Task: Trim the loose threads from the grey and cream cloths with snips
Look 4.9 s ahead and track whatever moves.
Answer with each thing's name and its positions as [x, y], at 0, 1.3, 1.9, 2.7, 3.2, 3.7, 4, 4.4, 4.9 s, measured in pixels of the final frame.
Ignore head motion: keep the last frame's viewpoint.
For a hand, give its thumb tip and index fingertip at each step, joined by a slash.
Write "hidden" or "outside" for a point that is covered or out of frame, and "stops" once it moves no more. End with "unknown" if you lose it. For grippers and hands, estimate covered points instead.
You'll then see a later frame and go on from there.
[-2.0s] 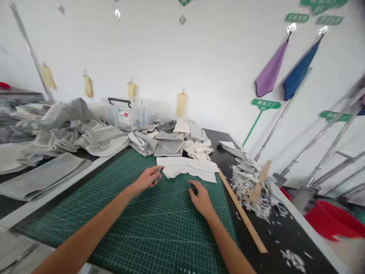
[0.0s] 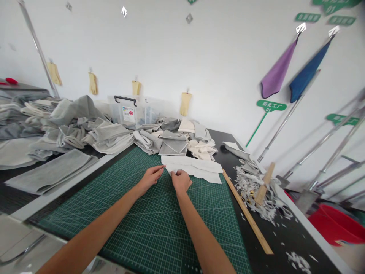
pale grey cloth: [192, 167] [193, 170] [194, 170] [193, 173] [196, 174] [193, 174] [191, 177] [190, 176] [191, 185]
blue thread snips: [160, 169] [157, 169] [157, 169] [160, 173] [159, 168] [156, 168] [153, 176] stops
left hand: [165, 170]/[166, 167] [163, 168]/[165, 163] [163, 168]/[164, 164] [163, 177]/[166, 171] [163, 170]/[164, 168] [161, 168]/[163, 169] [156, 177]/[160, 177] [151, 178]/[159, 176] [151, 177]/[157, 174]
right hand: [174, 172]/[174, 176] [171, 176]/[177, 172] [176, 174]/[177, 174] [171, 176]/[175, 175] [173, 175]/[171, 180] [173, 175]/[167, 179] [163, 192]/[158, 202] [181, 195]/[179, 183] [176, 209]/[172, 198]

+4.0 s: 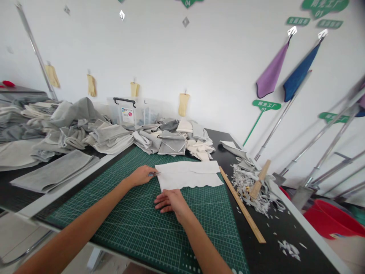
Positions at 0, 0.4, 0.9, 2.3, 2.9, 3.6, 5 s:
pale grey cloth: [189, 174] [188, 173] [190, 181] [185, 183] [185, 191] [183, 194] [181, 192]
blue thread snips: [153, 174] [153, 174] [152, 172] [157, 185] [159, 186] [166, 171] [169, 175]
left hand: [156, 175]/[160, 174] [151, 176]/[158, 173] [150, 174]/[157, 172] [156, 186]/[164, 184] [156, 186]/[163, 177] [169, 179]/[168, 174] [171, 183]/[172, 174]
right hand: [163, 188]/[158, 197] [180, 190]/[178, 180] [175, 203]/[171, 193] [189, 176]/[186, 174] [188, 191]/[185, 180] [208, 182]/[206, 182] [200, 179]/[198, 184]

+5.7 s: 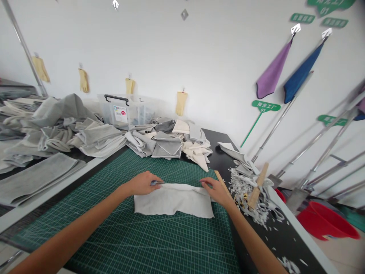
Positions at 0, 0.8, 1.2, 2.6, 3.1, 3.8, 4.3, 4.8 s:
pale grey cloth: [173, 200] [177, 207] [179, 220] [174, 264] [176, 198] [177, 199] [173, 209] [173, 210]
blue thread snips: [156, 183] [156, 198] [155, 223] hidden hidden [134, 210] [125, 227] [118, 214]
left hand: [161, 186]/[164, 183] [150, 195]/[152, 197] [158, 205]/[157, 209] unknown
right hand: [204, 183]/[199, 182] [205, 191]/[204, 191] [190, 223]/[178, 208] outside/[250, 258] [203, 189]/[199, 175] [184, 234]/[177, 218] [210, 247]/[205, 244] [130, 223]/[131, 209]

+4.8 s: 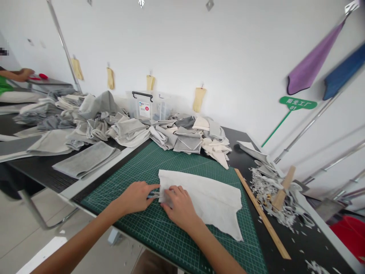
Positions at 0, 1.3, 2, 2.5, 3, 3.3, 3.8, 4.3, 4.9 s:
pale grey cloth: [200, 199] [206, 199] [206, 199] [207, 200] [206, 202] stops
blue thread snips: [153, 196] [162, 178] [162, 184] [162, 183] [162, 185] [160, 186] [160, 185] [163, 187] [160, 186]
left hand: [153, 196]/[160, 187] [167, 181]/[169, 180] [167, 189]/[162, 190] [170, 188]/[168, 192] [169, 189]/[161, 193] [169, 194]/[169, 190] [169, 191]/[163, 191] [170, 189]/[165, 196] [172, 191]/[165, 193]
right hand: [164, 204]/[164, 193] [178, 188]/[175, 193] [178, 188]/[175, 195] [172, 192]/[169, 185] [173, 192]/[169, 186] [174, 190]/[170, 191] [174, 189]/[171, 189] [172, 193]/[170, 189] [175, 189]/[173, 194]

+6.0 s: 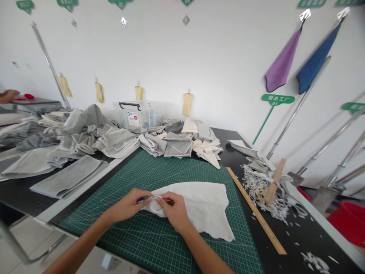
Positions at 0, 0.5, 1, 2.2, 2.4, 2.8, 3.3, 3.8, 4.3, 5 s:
pale grey cloth: [193, 205] [194, 207] [193, 207] [182, 211] [183, 210] [192, 202] [191, 198] stops
blue thread snips: [143, 199] [140, 198] [137, 203] [128, 208] [133, 203] [145, 189] [143, 189] [152, 179] [180, 186] [184, 194]
left hand: [153, 201]/[150, 207] [149, 196]/[143, 205] [142, 203]/[146, 204] [124, 207]/[138, 206] [126, 202]/[142, 198] [141, 189]/[151, 185] [137, 190]/[151, 182] [158, 180]/[162, 175] [182, 185]/[186, 190] [183, 196]/[190, 192]
right hand: [159, 199]/[157, 200] [161, 196]/[159, 202] [161, 197]/[159, 202] [148, 226]/[141, 224] [158, 210]/[154, 198] [168, 198]/[164, 186] [176, 201]/[170, 189] [187, 197]/[182, 187] [204, 187]/[198, 183] [207, 185]/[204, 184]

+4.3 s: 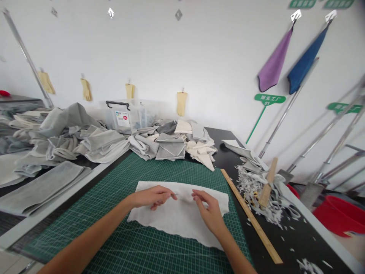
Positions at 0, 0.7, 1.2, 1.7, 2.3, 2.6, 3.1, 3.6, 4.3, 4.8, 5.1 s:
blue thread snips: [170, 195] [175, 203] [178, 208] [193, 200] [198, 222] [194, 221] [200, 223] [204, 229] [142, 197] [222, 231] [194, 216]
left hand: [172, 193]/[177, 198] [173, 206]/[182, 201] [182, 213]/[187, 209] [200, 203]/[206, 198] [199, 227]/[208, 208] [196, 228]/[203, 208] [202, 231]/[210, 212] [207, 235]/[217, 221] [146, 199]/[155, 189] [224, 233]/[232, 228] [198, 218]/[205, 209]
right hand: [196, 195]/[191, 190] [200, 191]/[197, 190] [201, 193]/[197, 191] [212, 201]/[208, 193] [203, 220]/[197, 212] [201, 222]/[196, 214] [205, 224]/[203, 220] [209, 227]/[206, 222] [148, 194]/[147, 190] [224, 233]/[216, 227] [198, 215]/[194, 209]

